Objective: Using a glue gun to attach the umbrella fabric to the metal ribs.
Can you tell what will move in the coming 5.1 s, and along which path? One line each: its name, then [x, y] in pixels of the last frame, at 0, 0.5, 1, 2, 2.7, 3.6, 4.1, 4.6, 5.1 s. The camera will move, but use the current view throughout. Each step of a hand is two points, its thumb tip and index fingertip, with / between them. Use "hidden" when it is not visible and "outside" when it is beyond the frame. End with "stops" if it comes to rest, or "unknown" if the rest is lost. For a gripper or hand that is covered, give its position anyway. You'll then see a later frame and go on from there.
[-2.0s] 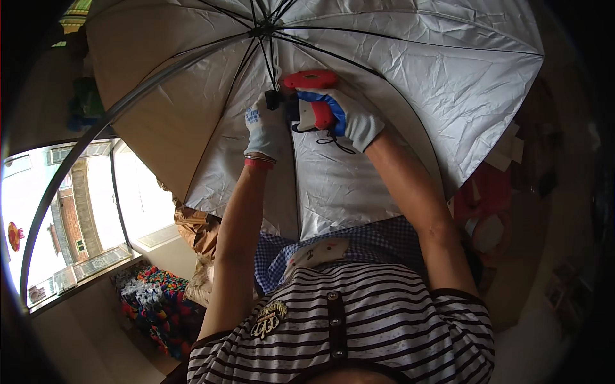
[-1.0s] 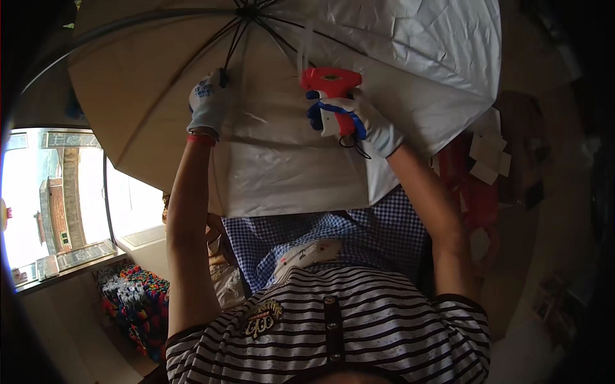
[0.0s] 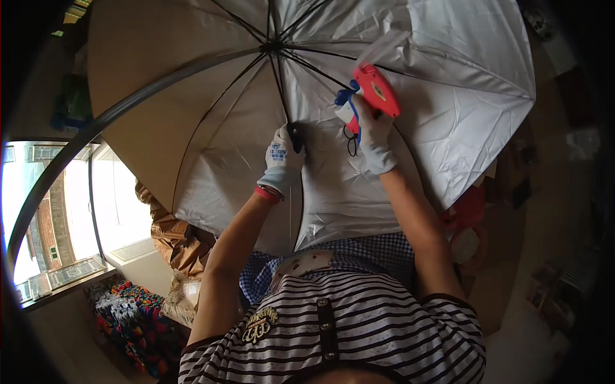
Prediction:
red tagging gun with gold label: [372, 96] [321, 108] [302, 121] [314, 114] [306, 110] [360, 104] [326, 107] [297, 102] [301, 107]
left hand: [302, 143]/[287, 125] [284, 121]/[279, 114] [277, 122]/[277, 117] [274, 121]/[277, 119] [277, 119]/[274, 111] [301, 137]/[284, 119] [285, 132]/[276, 117] [271, 106]/[270, 102] [272, 110]/[272, 106]
right hand: [354, 99]/[357, 89] [307, 114]/[308, 114] [288, 125]/[290, 133] [314, 118]/[298, 109] [293, 111]/[282, 120] [346, 100]/[351, 94] [312, 116]/[316, 111] [284, 108]/[285, 110] [297, 110]/[291, 105]

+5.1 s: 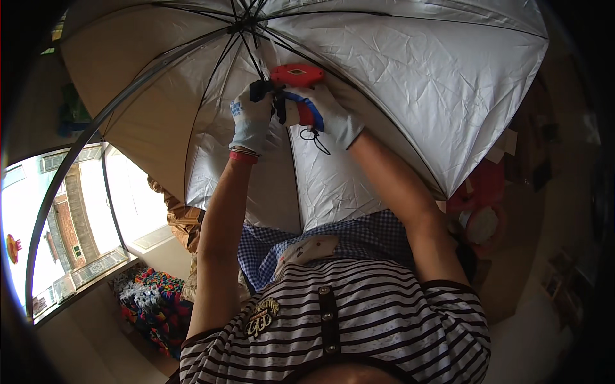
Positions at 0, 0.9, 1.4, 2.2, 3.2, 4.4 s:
open silver umbrella: [283, 62] [283, 59] [279, 58] [291, 66] [288, 81] [300, 78]
red tagging gun with gold label: [298, 83] [299, 79] [295, 77] [478, 212] hidden hidden
left hand: [268, 89]/[268, 85] [266, 91]/[269, 87] [269, 90]/[272, 86] [283, 122]/[273, 108] [272, 111]/[268, 104] [282, 87]/[278, 95]
right hand: [293, 87]/[287, 82] [291, 84]/[278, 79] [283, 87]/[279, 90] [484, 193]/[482, 193] [453, 187]/[458, 180] [292, 134]/[295, 141]

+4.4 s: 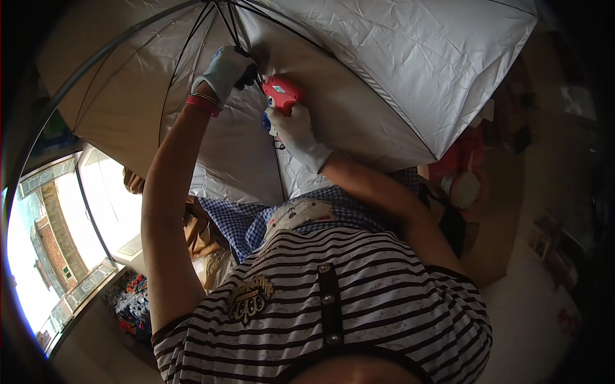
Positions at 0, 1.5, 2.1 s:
open silver umbrella: [274, 53] [251, 53] [268, 59]
red tagging gun with white label: [281, 97] [288, 67] [281, 84]
left hand: [255, 64]/[251, 71] [206, 51]/[180, 49] [251, 57]/[252, 67]
right hand: [271, 107]/[274, 114] [277, 77]/[281, 83] [273, 95]/[276, 101]

